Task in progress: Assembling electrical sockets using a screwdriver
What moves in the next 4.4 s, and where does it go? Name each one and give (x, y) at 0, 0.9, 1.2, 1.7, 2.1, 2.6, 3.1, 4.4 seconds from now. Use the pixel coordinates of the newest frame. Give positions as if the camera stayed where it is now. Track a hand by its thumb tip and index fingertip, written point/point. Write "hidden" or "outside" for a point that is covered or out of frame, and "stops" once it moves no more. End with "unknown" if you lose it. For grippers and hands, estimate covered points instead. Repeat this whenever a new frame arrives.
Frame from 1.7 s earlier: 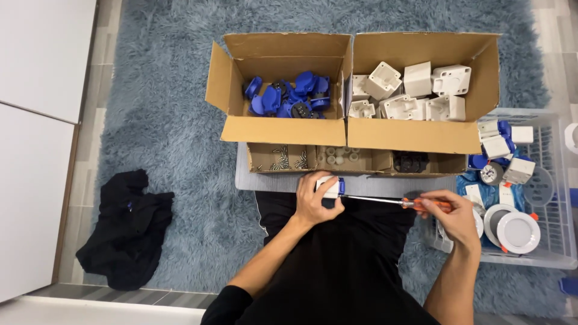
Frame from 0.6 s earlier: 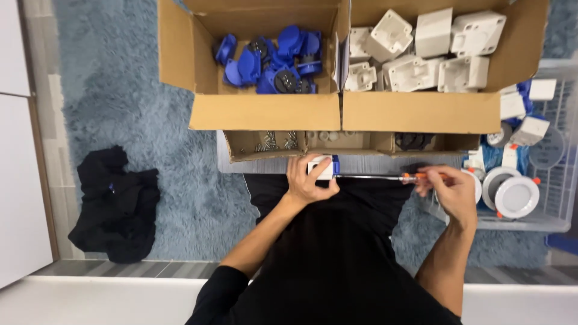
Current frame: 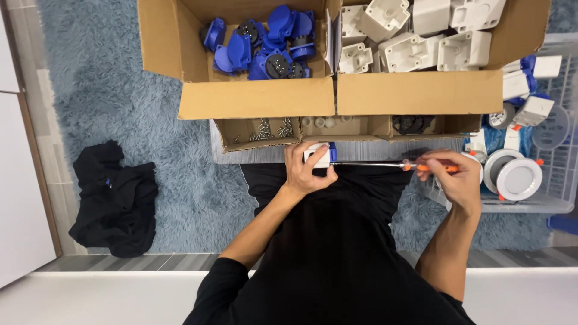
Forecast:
white socket box with blue cap: (321, 154) (319, 160) (319, 162) (319, 168) (324, 163) (326, 157) stops
orange-handled screwdriver: (397, 164) (403, 170) (411, 171) (420, 164) (426, 158) (418, 161) (408, 163) (399, 164)
left hand: (329, 164)/(324, 148) (332, 166)/(332, 161) (332, 170)/(331, 169) (266, 134)/(259, 141) (330, 178)/(321, 164) (323, 169)/(324, 159) (335, 166)/(335, 152) (341, 172)/(341, 156)
right hand: (428, 160)/(425, 160) (431, 182)/(437, 176) (443, 184)/(451, 177) (450, 181)/(463, 171) (465, 170)/(474, 159) (457, 167)/(463, 158) (444, 167)/(448, 159) (425, 170)/(428, 161)

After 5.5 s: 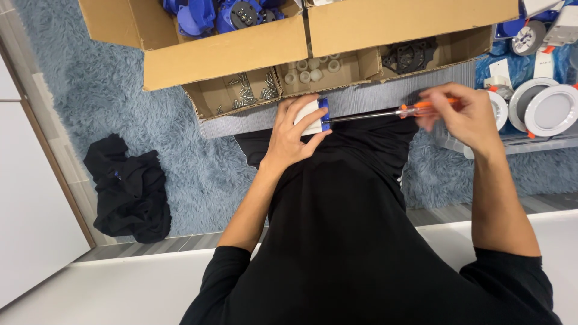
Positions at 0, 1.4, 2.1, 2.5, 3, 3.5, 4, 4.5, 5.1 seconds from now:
orange-handled screwdriver: (396, 113) (400, 113) (400, 113) (400, 115) (398, 116) (398, 112) (398, 113) (406, 110) (417, 105)
left hand: (331, 129)/(325, 110) (330, 128)/(324, 111) (329, 128)/(326, 110) (329, 128)/(326, 110) (329, 129)/(326, 111) (323, 126)/(327, 110) (323, 124)/(327, 110) (329, 118)/(331, 115) (251, 93)/(246, 96)
right hand: (430, 94)/(422, 99) (428, 113)/(429, 97) (432, 114)/(435, 98) (430, 106)/(428, 100) (432, 95)/(424, 106) (427, 114)/(424, 97) (431, 116)/(433, 104) (443, 112)/(444, 104) (471, 104)/(463, 97)

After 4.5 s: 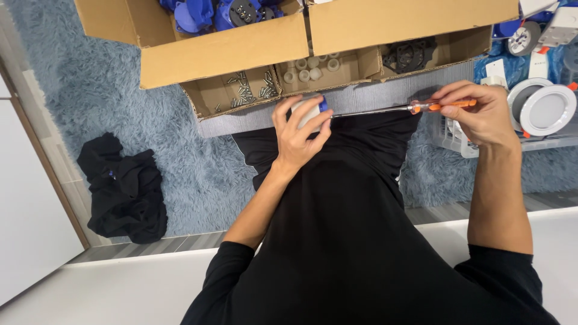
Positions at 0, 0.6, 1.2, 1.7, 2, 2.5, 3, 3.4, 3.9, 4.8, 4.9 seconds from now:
orange-handled screwdriver: (405, 108) (416, 103) (423, 105) (412, 104) (409, 105) (408, 107) (404, 110) stops
left hand: (328, 116)/(330, 113) (250, 90)/(245, 93) (323, 136)/(305, 105) (309, 119)/(308, 112) (302, 121)/(310, 117) (323, 130)/(313, 125) (326, 125)/(324, 118) (325, 125)/(326, 116) stops
right hand: (442, 110)/(443, 103) (470, 102)/(462, 95) (477, 98)/(475, 87) (461, 97)/(458, 88) (457, 98)/(455, 91) (455, 99)/(452, 94) (449, 102)/(448, 95) (442, 97)/(438, 97) (437, 110)/(436, 104) (436, 102)/(433, 93) (437, 107)/(438, 93)

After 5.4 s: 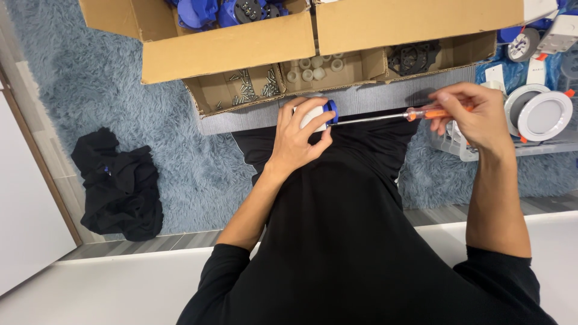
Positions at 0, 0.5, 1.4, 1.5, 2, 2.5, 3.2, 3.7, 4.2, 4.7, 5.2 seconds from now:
orange-handled screwdriver: (404, 115) (404, 112) (406, 113) (406, 112) (406, 115) (403, 114) (402, 115) (403, 115) (407, 114) (415, 107) (417, 102)
left hand: (326, 124)/(332, 115) (325, 125)/(332, 115) (325, 124)/(332, 115) (325, 125)/(332, 115) (326, 125)/(334, 115) (326, 125)/(333, 116) (326, 124)/(332, 117) (326, 124)/(333, 116) (332, 122)/(330, 116) (314, 119)/(312, 117) (286, 115)/(275, 115)
right hand: (438, 94)/(431, 99) (434, 114)/(431, 93) (437, 105)/(435, 101) (437, 111)/(441, 101) (438, 112)/(440, 104) (431, 110)/(434, 103) (434, 106)/(434, 101) (434, 122)/(442, 117) (443, 124)/(455, 121) (454, 118)/(467, 116) (459, 113)/(470, 108)

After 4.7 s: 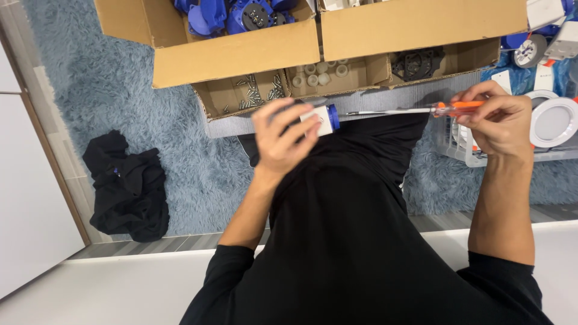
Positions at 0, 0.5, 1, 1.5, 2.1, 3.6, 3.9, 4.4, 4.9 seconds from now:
white socket box with blue cap: (320, 120) (319, 122) (322, 124) (325, 125) (327, 126) stops
orange-handled screwdriver: (419, 111) (422, 106) (425, 106) (423, 117) (420, 116) (409, 128) (409, 127) (410, 126) (412, 122)
left hand: (318, 122)/(316, 120) (290, 117)/(279, 117) (341, 135)/(322, 107) (347, 143)/(333, 123) (344, 133)/(339, 123) (335, 135)/(344, 128) stops
right hand: (458, 122)/(472, 120) (463, 117)/(474, 113) (480, 100)/(475, 93) (477, 104)/(473, 99) (469, 104)/(466, 100) (440, 118)/(432, 124) (442, 129)/(435, 115) (447, 102)/(432, 109) (443, 128)/(449, 107)

